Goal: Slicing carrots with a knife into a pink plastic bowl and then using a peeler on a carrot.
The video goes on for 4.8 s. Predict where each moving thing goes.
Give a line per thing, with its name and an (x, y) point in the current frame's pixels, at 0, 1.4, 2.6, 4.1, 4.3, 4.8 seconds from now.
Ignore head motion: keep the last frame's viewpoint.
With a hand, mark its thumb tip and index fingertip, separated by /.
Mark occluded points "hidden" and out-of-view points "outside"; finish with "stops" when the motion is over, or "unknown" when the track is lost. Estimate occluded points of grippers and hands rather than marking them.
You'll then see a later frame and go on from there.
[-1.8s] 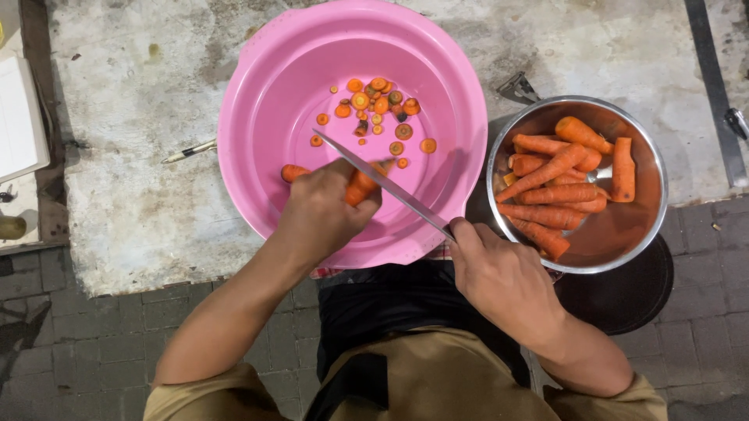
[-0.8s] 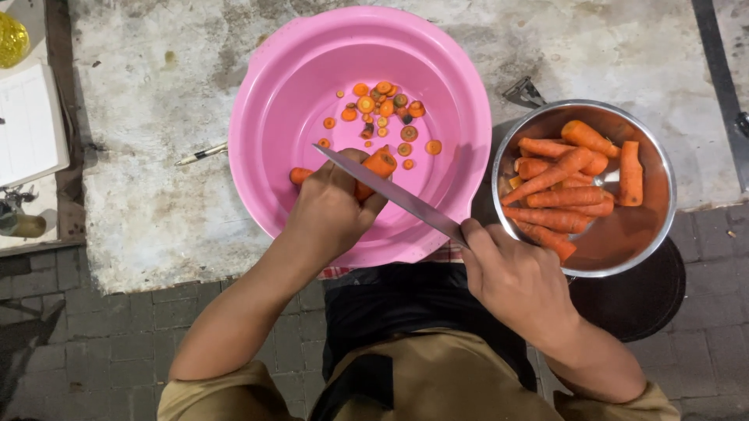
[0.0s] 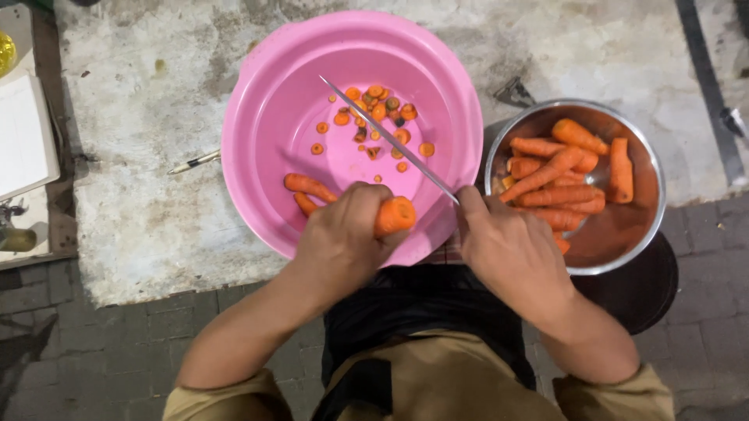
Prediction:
large kitchen knife: (407, 153) (408, 206) (404, 214) (445, 150) (469, 166) (479, 168)
short thick carrot: (389, 218) (369, 186) (380, 186) (376, 214) (375, 208) (358, 177)
left hand: (405, 213)/(391, 205) (384, 191)/(369, 178) (389, 195)/(378, 179) (401, 199)/(384, 203) (418, 227)/(386, 199) (350, 154)/(369, 170)
right hand: (473, 224)/(467, 207) (462, 242)/(468, 233) (467, 242)/(470, 239) (485, 210)/(499, 220) (496, 224)/(508, 226) (473, 232)/(462, 234)

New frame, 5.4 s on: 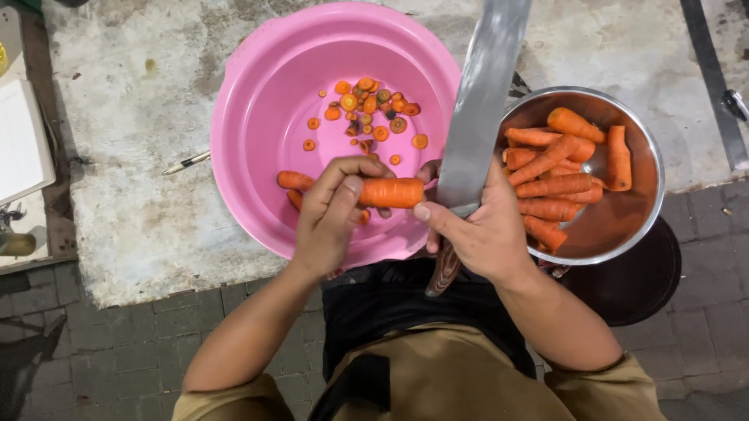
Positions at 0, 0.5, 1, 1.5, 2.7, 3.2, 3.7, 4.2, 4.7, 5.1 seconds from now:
large kitchen knife: (470, 146) (418, 146) (375, 204) (374, 207) (369, 190) (372, 136) (685, 153) outside (621, 186) (548, 146)
short thick carrot: (386, 193) (369, 189) (365, 184) (365, 185) (365, 174) (383, 198) (388, 172) (442, 160) (497, 147) (497, 147)
slender tapered carrot: (298, 181) (298, 181) (298, 181) (298, 181) (298, 181) (298, 181) (298, 181) (298, 181) (313, 194) (325, 185)
left hand: (354, 180)/(372, 171) (384, 196)/(374, 177) (383, 192)/(363, 196) (379, 203)/(367, 194) (387, 184)/(362, 178) (389, 195)/(377, 187) (408, 166)/(399, 170) (601, 124)/(569, 69) (295, 199)/(304, 199) (296, 182)/(316, 184)
right hand: (419, 206)/(445, 168) (427, 208)/(435, 199) (442, 224)/(438, 221) (442, 226)/(439, 222) (448, 222)/(439, 210) (449, 193)/(439, 183) (634, 202)/(633, 199) (688, 252)/(687, 255) (581, 218)/(592, 213) (518, 215)/(561, 140)

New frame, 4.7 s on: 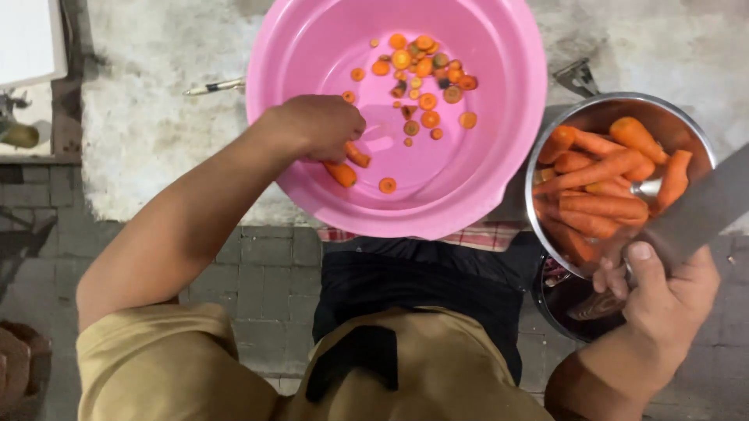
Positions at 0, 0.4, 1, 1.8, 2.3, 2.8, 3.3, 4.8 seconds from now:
large kitchen knife: (696, 216) (648, 156) (460, 178) (448, 172) (433, 154) (444, 110) (526, 122) (434, 165)
slender tapered carrot: (351, 152) (365, 144) (405, 163) (405, 166) (404, 150) (427, 174) (404, 124) (407, 161)
left hand: (332, 153)/(340, 155) (335, 135)/(354, 141) (432, 170)/(412, 160) (423, 167)/(407, 162) (416, 159)/(403, 142) (439, 190)/(431, 157) (410, 134)/(404, 106) (438, 172)/(429, 151)
right hand: (640, 240)/(651, 237) (587, 224)/(663, 152) (512, 224)/(527, 206) (510, 219)/(511, 205) (501, 204)/(513, 211) (509, 188)/(505, 176) (512, 190)/(509, 190) (504, 199)/(498, 184)

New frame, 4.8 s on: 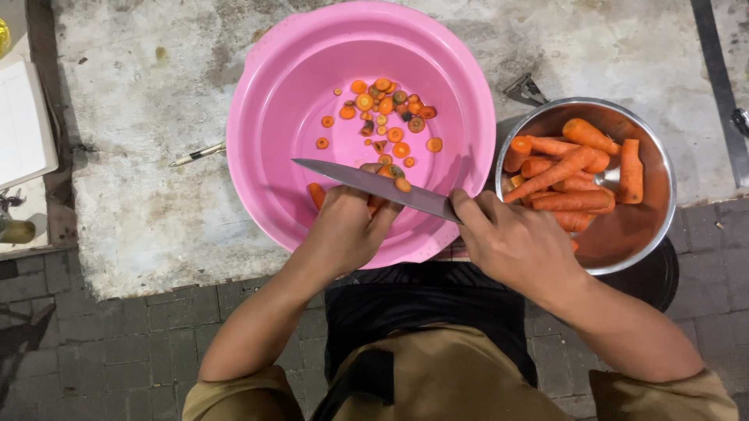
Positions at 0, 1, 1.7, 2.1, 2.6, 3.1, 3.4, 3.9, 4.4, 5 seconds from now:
large kitchen knife: (400, 194) (389, 182) (364, 164) (400, 117) (723, 389) hidden hidden hidden (458, 134) (401, 185)
slender tapered carrot: (379, 193) (377, 191) (371, 180) (406, 231) (462, 169) (544, 227) stops
smooth bright orange carrot: (317, 195) (317, 195) (317, 195) (317, 195) (317, 195) (317, 195) (317, 195) (323, 220) (347, 189) (363, 195)
left hand: (406, 200)/(394, 182) (395, 193)/(377, 183) (388, 176)/(361, 180) (429, 214)/(405, 205) (458, 195)/(462, 154) (582, 146)/(560, 117) (339, 197)/(354, 188) (331, 225)/(324, 215) (391, 189)/(386, 157) (393, 193)/(373, 184)
right hand: (468, 214)/(460, 202) (466, 208)/(466, 198) (454, 196)/(452, 191) (461, 178)/(467, 171) (684, 243)/(670, 224) (544, 201)/(535, 195) (511, 191)/(505, 186) (475, 202)/(476, 196) (477, 199)/(484, 191) (456, 214)/(464, 200)

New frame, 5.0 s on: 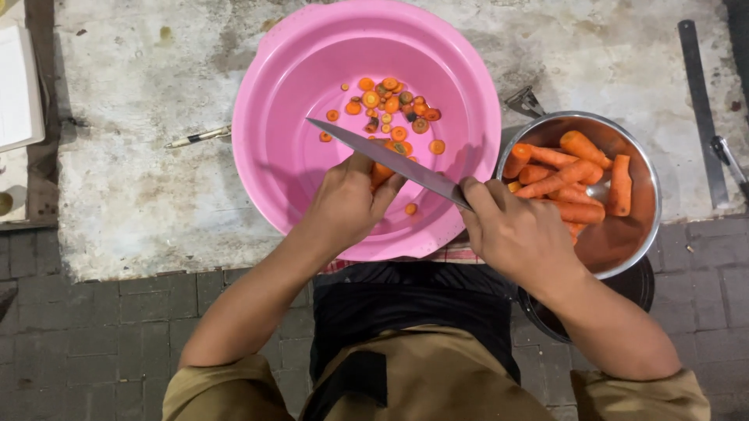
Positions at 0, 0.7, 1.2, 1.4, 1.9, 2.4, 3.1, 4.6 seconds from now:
large kitchen knife: (412, 172) (418, 168) (413, 139) (438, 113) (513, 115) (472, 114) (414, 166) (644, 113)
smooth bright orange carrot: (384, 170) (388, 169) (419, 186) (423, 186) (411, 160) (414, 170) (370, 198) (385, 147)
left hand: (402, 181)/(381, 171) (392, 176)/(374, 185) (427, 188)/(410, 185) (437, 189)/(419, 170) (413, 176)/(391, 149) (399, 177)/(418, 168) (379, 166)/(388, 188) (415, 145)/(430, 122)
right hand: (464, 203)/(472, 191) (457, 209)/(469, 208) (457, 188)/(456, 181) (481, 190)/(479, 165) (474, 177)/(483, 187) (443, 175)/(449, 178) (460, 201)/(459, 181) (552, 188)/(558, 140)

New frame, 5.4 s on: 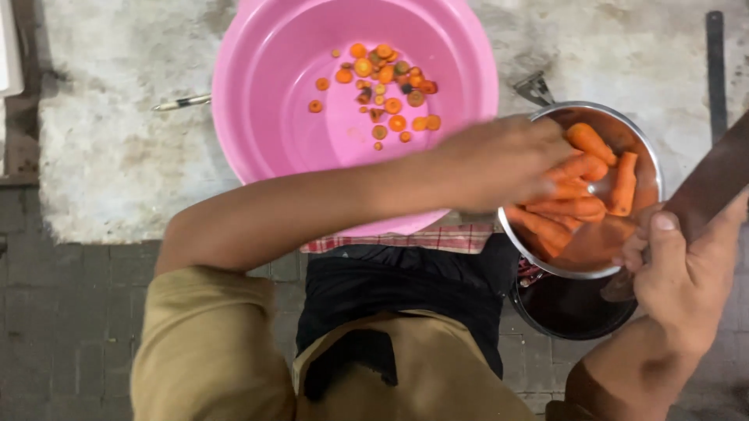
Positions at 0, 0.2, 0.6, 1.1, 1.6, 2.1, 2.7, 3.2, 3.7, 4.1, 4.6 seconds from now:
pink plastic bowl: (355, 99) (355, 99) (353, 98) (341, 101) (325, 52) (336, 101) (343, 60) (624, 95) outside (705, 387) (627, 319)
large kitchen knife: (702, 199) hidden (271, 80) (733, 38) outside (677, 87) (677, 87) (677, 87) (677, 87) (677, 87) hidden
left hand: (570, 203)/(579, 164) (387, 100)/(390, 70) (337, 257)/(318, 214) (285, 185)/(290, 169) (243, 159)/(235, 186) (295, 196)/(271, 153) (267, 173)/(255, 152) (531, 177)/(509, 133) (724, 388)/(710, 368) (712, 311)/(735, 315) (640, 281)/(627, 285)
right hand: (668, 215)/outside (631, 207)/(668, 148) (556, 207)/(565, 149) (716, 166)/(738, 129) (651, 119)/(655, 96) (579, 69)/(585, 73) (729, 12)/outside outside outside outside (619, 368)/(637, 368)

